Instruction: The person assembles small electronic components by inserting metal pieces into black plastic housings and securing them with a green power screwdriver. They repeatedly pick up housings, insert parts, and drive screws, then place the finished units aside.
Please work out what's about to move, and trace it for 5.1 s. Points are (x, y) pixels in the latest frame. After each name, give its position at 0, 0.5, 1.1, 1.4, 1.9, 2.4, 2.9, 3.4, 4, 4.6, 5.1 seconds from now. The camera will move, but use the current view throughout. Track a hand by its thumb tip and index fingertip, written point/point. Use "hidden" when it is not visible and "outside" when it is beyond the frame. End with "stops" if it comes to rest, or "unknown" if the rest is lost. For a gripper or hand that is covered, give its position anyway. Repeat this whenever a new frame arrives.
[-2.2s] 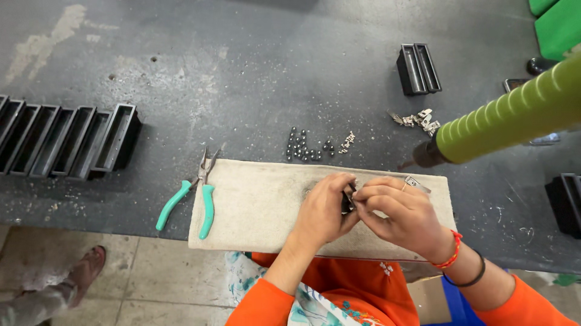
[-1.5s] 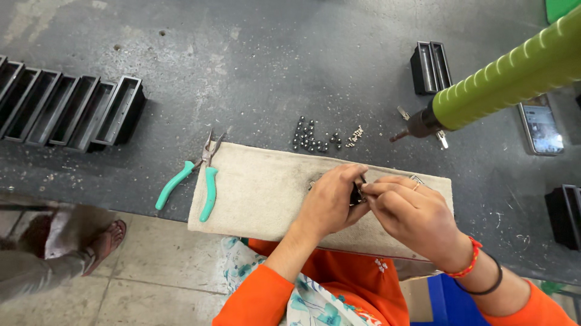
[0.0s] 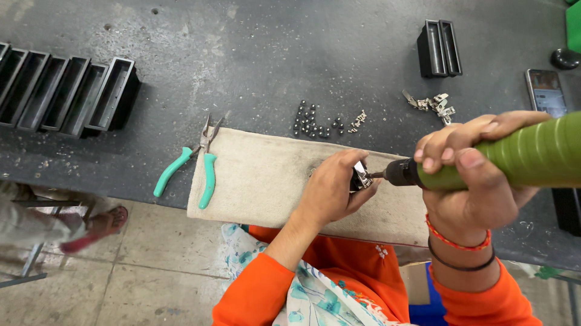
green power screwdriver: (513, 158) (508, 172) (504, 186) (505, 184) (540, 131) outside outside outside outside outside outside
black plastic housing: (358, 178) (361, 179) (361, 178) (360, 182) (353, 171) (386, 199) (355, 180) (327, 185) (321, 190) (323, 192) (326, 193)
flat metal clip: (362, 173) (365, 174) (365, 174) (364, 178) (359, 168) (391, 189) (362, 174) (330, 182) (324, 187) (326, 190) (329, 191)
left hand: (375, 184)/(363, 152) (377, 185)/(364, 154) (381, 187)/(363, 154) (382, 190)/(363, 157) (377, 177)/(353, 138) (389, 212)/(385, 165) (382, 193)/(361, 143) (346, 187)/(335, 164) (342, 193)/(328, 168) (344, 195)/(332, 170) (347, 196)/(334, 171)
right hand: (471, 151)/(489, 141) (466, 163)/(493, 143) (473, 176)/(498, 143) (465, 172)/(487, 141) (492, 149)/(527, 111) (393, 216)/(402, 205) (436, 177)/(446, 171) (528, 41)/outside outside/(528, 51) outside/(499, 94) outside/(505, 75)

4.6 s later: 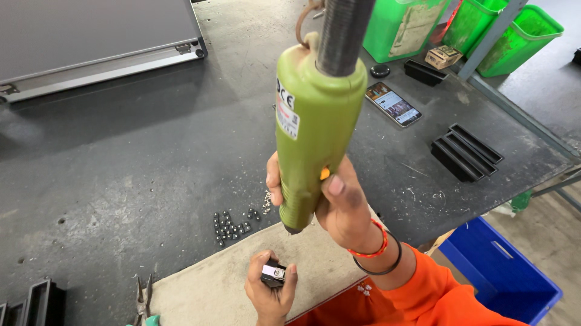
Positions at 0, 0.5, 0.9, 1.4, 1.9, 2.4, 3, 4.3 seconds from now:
green power screwdriver: (313, 136) (328, 140) (346, 141) (360, 187) (352, 198) (335, 189) (306, 142) (306, 142)
black plastic housing: (272, 275) (274, 276) (277, 274) (290, 265) (291, 261) (288, 258) (292, 259) (304, 259)
flat metal clip: (274, 272) (275, 272) (279, 270) (292, 259) (293, 256) (290, 252) (294, 252) (307, 253)
left hand: (294, 265)/(267, 253) (295, 264)/(267, 254) (299, 263)/(272, 251) (311, 254)/(281, 243) (311, 250)/(282, 240) (310, 246)/(279, 238) (310, 254)/(282, 236) (316, 261)/(293, 237)
right hand: (339, 180)/(282, 167) (360, 177)/(287, 148) (385, 165)/(300, 160) (456, 184)/(352, 173) (453, 193)/(354, 180) (435, 180)/(347, 151) (303, 271)/(304, 246) (315, 267)/(316, 244)

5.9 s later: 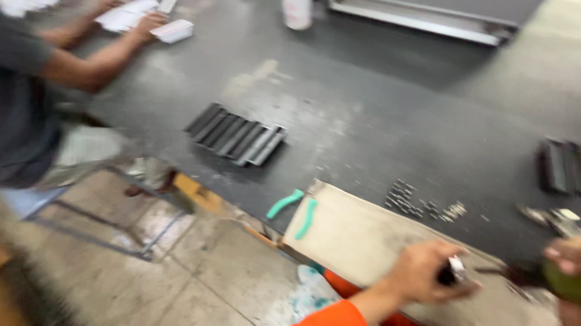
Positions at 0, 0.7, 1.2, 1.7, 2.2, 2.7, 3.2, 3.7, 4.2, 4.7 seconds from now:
green power screwdriver: (561, 276) outside outside outside outside stops
black plastic housing: (449, 272) (445, 278) (445, 278) (445, 276) (448, 268) (443, 271) (425, 275) (414, 269) (415, 266) (418, 273)
flat metal clip: (458, 267) (455, 275) (455, 273) (456, 273) (457, 266) (454, 271) (452, 271) (466, 283) (480, 287) (464, 287)
left hand: (474, 289)/(456, 256) (473, 293)/(457, 254) (474, 294)/(457, 253) (472, 292)/(456, 255) (473, 282)/(456, 251) (461, 284)/(454, 250) (445, 290)/(431, 246) (435, 279)/(421, 243) (437, 276)/(420, 244) (440, 285)/(427, 248)
right hand: (577, 266)/(574, 252) outside outside outside (541, 275)/(564, 260) (446, 285)/(465, 270) (452, 291)/(454, 279) (463, 295)/(467, 282) (484, 298)/(474, 287) (465, 304)/(464, 296)

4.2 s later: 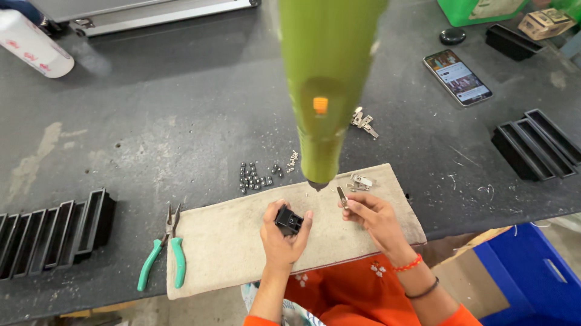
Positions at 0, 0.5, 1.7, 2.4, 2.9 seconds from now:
green power screwdriver: (325, 81) (325, 81) (344, 63) (374, 149) (367, 149)
black plastic housing: (289, 221) (293, 225) (297, 225) (300, 222) (302, 223)
flat metal clip: (342, 197) (336, 205) (323, 204) stops
left hand: (309, 215)/(280, 201) (314, 220)/(284, 202) (320, 221)/(288, 204) stops
right hand: (353, 202)/(345, 198) (347, 215)/(345, 209) (286, 145)/(292, 118) (312, 203)/(318, 182) (304, 206)/(311, 186)

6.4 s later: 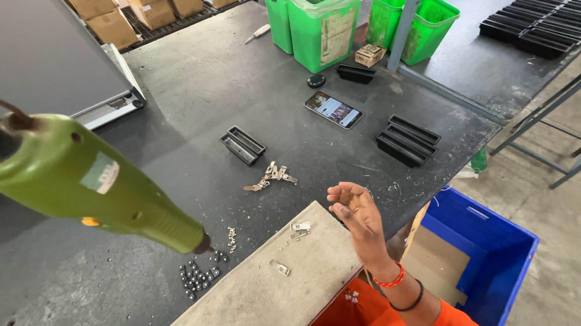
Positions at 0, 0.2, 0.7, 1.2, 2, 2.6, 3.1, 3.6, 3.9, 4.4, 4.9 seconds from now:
black plastic housing: hidden hidden (246, 308) (259, 304) (258, 310) (256, 306) (256, 301) (255, 307) stops
flat metal clip: hidden hidden hidden hidden hidden hidden hidden (298, 283) (299, 284) (260, 302) (258, 305)
right hand: (339, 206)/(340, 186) (340, 206)/(340, 186) (324, 202)/(320, 183) (302, 169)/(298, 154) (289, 196)/(284, 190) (294, 204)/(294, 194) (302, 231)/(302, 225) (311, 289)/(305, 274) (309, 289)/(305, 276) (278, 307)/(270, 291) (270, 316)/(267, 299)

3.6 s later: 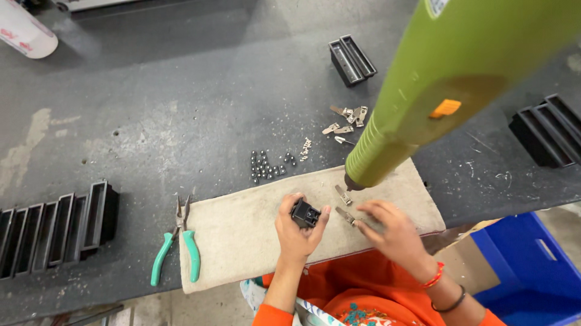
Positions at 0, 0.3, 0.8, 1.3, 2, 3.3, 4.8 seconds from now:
flat metal clip: (346, 216) (345, 217) (315, 212) stops
left hand: (327, 210)/(298, 194) (330, 211)/(299, 196) (330, 219)/(303, 197) (330, 218)/(303, 194) (330, 207)/(306, 191) stops
right hand: (356, 226)/(357, 211) (353, 225)/(354, 213) (329, 224)/(330, 207) (320, 227)/(325, 212) (362, 202)/(359, 187) (312, 136)/(312, 133) (303, 136)/(308, 135)

